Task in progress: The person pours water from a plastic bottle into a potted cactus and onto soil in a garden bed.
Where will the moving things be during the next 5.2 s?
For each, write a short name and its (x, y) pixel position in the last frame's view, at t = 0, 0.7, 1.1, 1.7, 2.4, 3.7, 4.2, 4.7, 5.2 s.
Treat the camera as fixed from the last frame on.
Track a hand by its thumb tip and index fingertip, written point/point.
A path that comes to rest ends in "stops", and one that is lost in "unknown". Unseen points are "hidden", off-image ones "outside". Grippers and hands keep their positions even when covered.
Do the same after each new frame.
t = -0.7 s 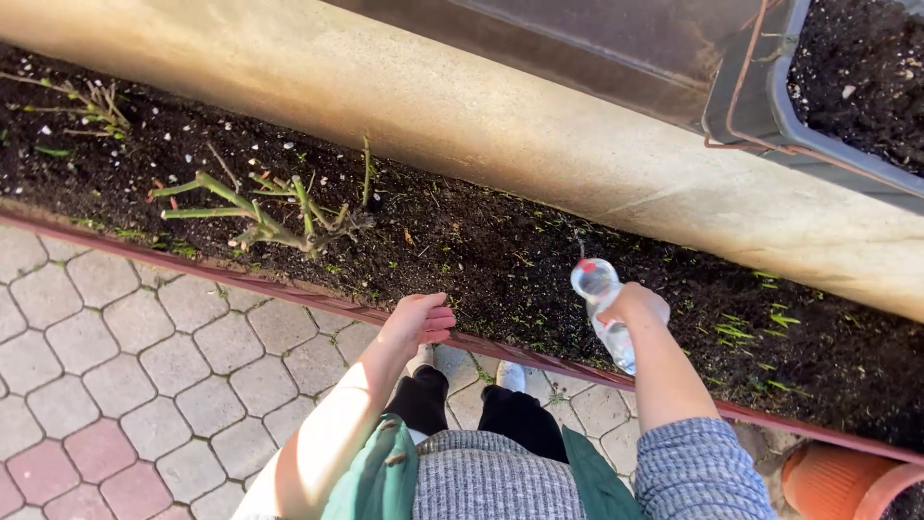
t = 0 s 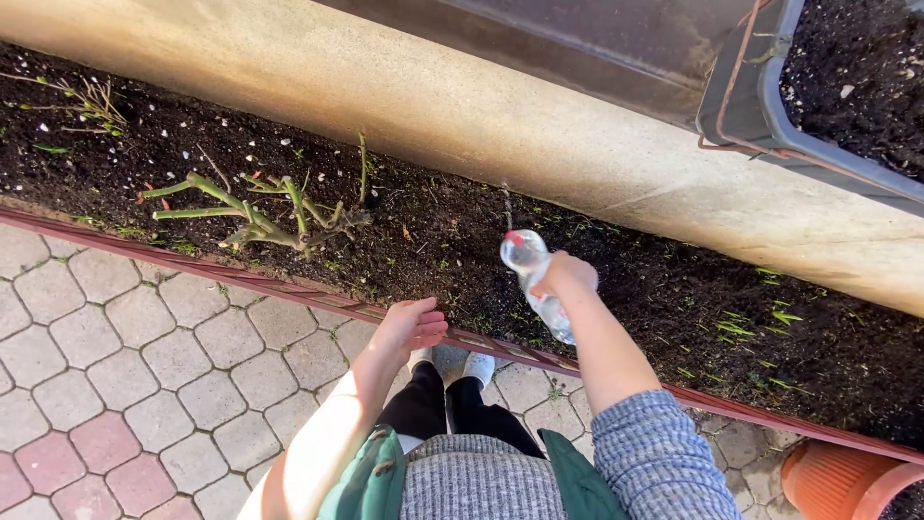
clear plastic water bottle with red cap: (541, 283) (582, 305) (656, 332) (651, 330) (548, 297) (605, 322) (725, 353) (708, 353) (688, 352)
left hand: (436, 298)/(431, 306) (468, 300)/(460, 309) (479, 297)/(469, 305) (474, 300)/(465, 309) (475, 302)/(466, 311) (540, 328)/(525, 331) (596, 326)/(577, 329) (612, 328)/(594, 331) (618, 333)/(605, 335)
right hand: (530, 297)/(557, 271) (570, 313)/(597, 292) (642, 341)/(673, 328) (638, 339)/(668, 326) (539, 305)/(564, 281) (601, 331)/(621, 308) (718, 363)/(736, 349) (701, 365)/(716, 349) (680, 358)/(694, 347)

